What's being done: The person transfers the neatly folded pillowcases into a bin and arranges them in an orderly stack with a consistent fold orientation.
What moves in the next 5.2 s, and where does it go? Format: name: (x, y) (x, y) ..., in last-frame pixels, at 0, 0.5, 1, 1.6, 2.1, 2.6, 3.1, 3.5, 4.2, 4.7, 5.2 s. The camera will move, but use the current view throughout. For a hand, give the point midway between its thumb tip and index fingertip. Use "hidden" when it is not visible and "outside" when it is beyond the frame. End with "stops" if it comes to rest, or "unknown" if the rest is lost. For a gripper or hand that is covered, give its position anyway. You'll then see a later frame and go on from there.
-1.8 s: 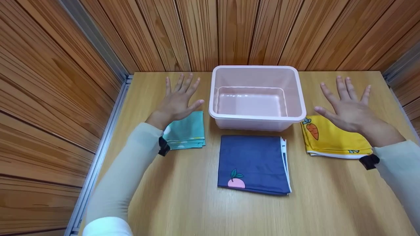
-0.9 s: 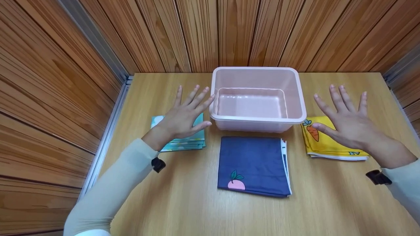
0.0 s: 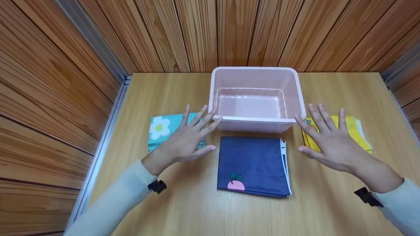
left hand: (223, 132) (228, 144) (232, 149) unknown
right hand: (299, 133) (288, 144) (281, 153) (276, 158) (277, 157) (281, 153) (286, 152) (290, 153) (283, 155) stops

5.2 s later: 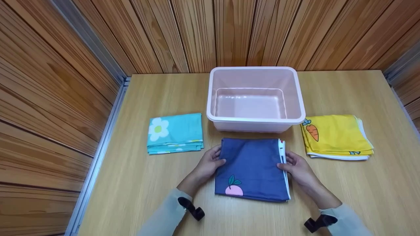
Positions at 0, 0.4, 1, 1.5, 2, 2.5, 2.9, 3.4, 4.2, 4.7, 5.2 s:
right hand: (282, 158) (283, 158) (287, 152) (286, 149) (274, 158) (275, 161) (275, 160) (276, 159) (279, 158) (280, 157) (282, 156)

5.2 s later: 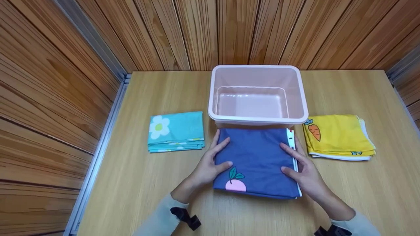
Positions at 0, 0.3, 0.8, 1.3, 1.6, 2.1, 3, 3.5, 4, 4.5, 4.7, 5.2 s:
navy folded pillowcase with pink fruit print: (257, 162) (257, 161) (258, 160) (260, 158) (260, 158) (261, 156) (263, 144) (265, 137) (265, 128) (264, 121) (264, 119) (264, 112)
right hand: (284, 155) (285, 155) (287, 153) (288, 151) (290, 151) (292, 149) (294, 137) (294, 128) (294, 119) (294, 112) (294, 111) (295, 103)

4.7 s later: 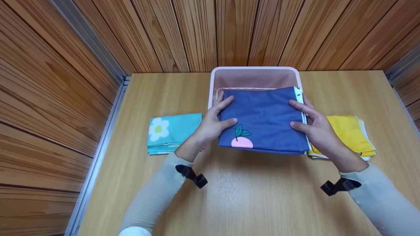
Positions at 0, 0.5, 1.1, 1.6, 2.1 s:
navy folded pillowcase with pink fruit print: (263, 121) (264, 113) (263, 108) (264, 103) (263, 96)
left hand: (237, 106) (238, 100) (238, 96) (238, 91) (238, 85)
right hand: (293, 112) (295, 104) (293, 99) (294, 94) (292, 87)

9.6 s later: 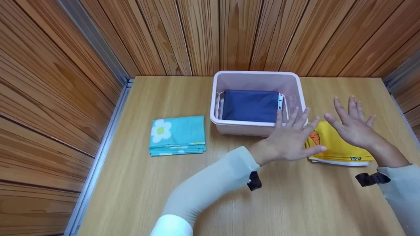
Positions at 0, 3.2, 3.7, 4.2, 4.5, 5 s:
yellow folded pillowcase with carrot print: (339, 144) (330, 151) (329, 153) (331, 153) stops
left hand: (326, 133) (311, 144) (307, 145) (306, 147) (304, 149) (309, 144)

